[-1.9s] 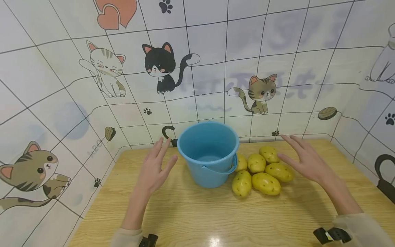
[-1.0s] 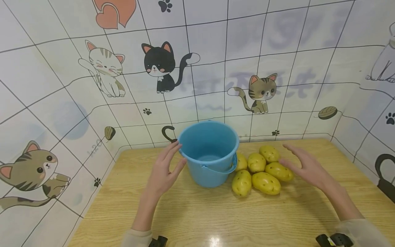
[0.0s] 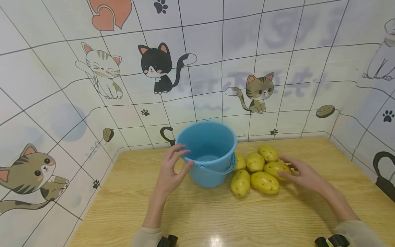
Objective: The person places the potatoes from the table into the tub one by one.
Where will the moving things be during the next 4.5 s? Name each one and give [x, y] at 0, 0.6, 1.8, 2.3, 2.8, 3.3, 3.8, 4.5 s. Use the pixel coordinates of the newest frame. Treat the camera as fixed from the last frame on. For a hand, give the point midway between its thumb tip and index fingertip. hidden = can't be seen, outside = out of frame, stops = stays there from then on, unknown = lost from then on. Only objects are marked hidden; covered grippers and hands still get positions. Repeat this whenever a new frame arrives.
yellow potato: [278, 170] [277, 170] [278, 157] [275, 148] [269, 141] [259, 136] [246, 133] [228, 134]
right hand: [283, 165] [280, 169] [283, 155] [281, 148] [274, 140] [265, 135] [253, 133] [233, 134]

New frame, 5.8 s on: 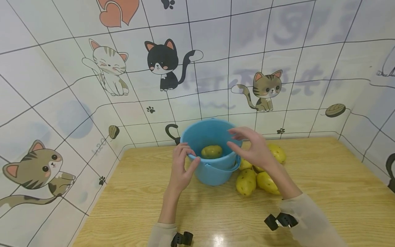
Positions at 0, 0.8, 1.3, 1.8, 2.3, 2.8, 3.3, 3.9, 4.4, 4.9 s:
yellow potato: [269, 183] [269, 183] [269, 183] [269, 183] [269, 183] [269, 183] [271, 182] [271, 182] [270, 174] [267, 163]
right hand: [232, 139] [246, 141] [255, 145] [262, 153] [267, 161] [271, 169] [270, 178] [270, 182] [272, 174] [269, 161]

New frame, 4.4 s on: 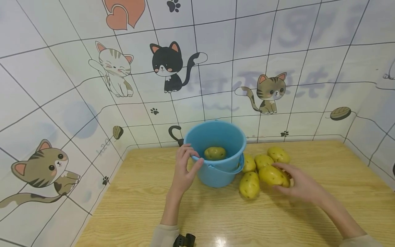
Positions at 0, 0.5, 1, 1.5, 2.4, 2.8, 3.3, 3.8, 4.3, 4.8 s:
yellow potato: [274, 177] [271, 165] [267, 152] [257, 142] [234, 137] [226, 140] [219, 153] stops
right hand: [275, 177] [273, 164] [270, 153] [260, 143] [236, 138] [229, 140] [231, 142] [239, 145] [253, 145] [256, 149]

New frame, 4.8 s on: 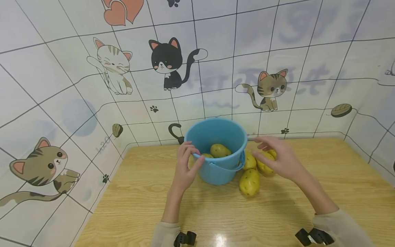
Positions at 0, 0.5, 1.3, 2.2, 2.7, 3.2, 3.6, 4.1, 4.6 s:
yellow potato: [250, 183] [250, 183] [250, 183] [250, 185] [252, 187] [255, 177] [259, 168] [264, 157] [264, 151]
right hand: [257, 147] [257, 156] [251, 172] [251, 181] [251, 185] [256, 175] [260, 167] [266, 156] [265, 150]

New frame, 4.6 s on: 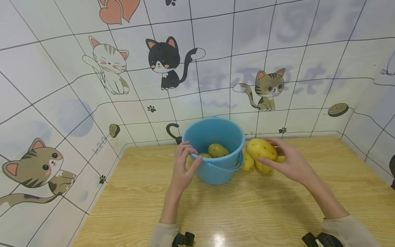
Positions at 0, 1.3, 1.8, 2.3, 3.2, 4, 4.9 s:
yellow potato: [262, 151] [247, 138] [237, 136] [229, 138] hidden hidden hidden
right hand: [263, 149] [249, 137] [238, 136] [230, 137] [228, 139] [244, 136] [259, 134]

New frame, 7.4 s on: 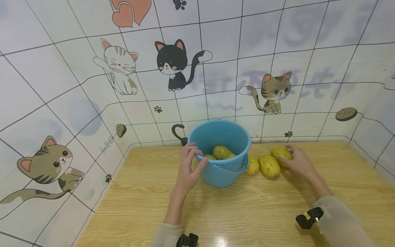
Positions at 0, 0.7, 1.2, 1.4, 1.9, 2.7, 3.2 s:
yellow potato: [281, 156] [282, 156] [286, 154] [286, 152] [282, 144] [271, 135] [265, 131]
right hand: [284, 151] [287, 154] [290, 152] [290, 150] [286, 143] [276, 134] [270, 132]

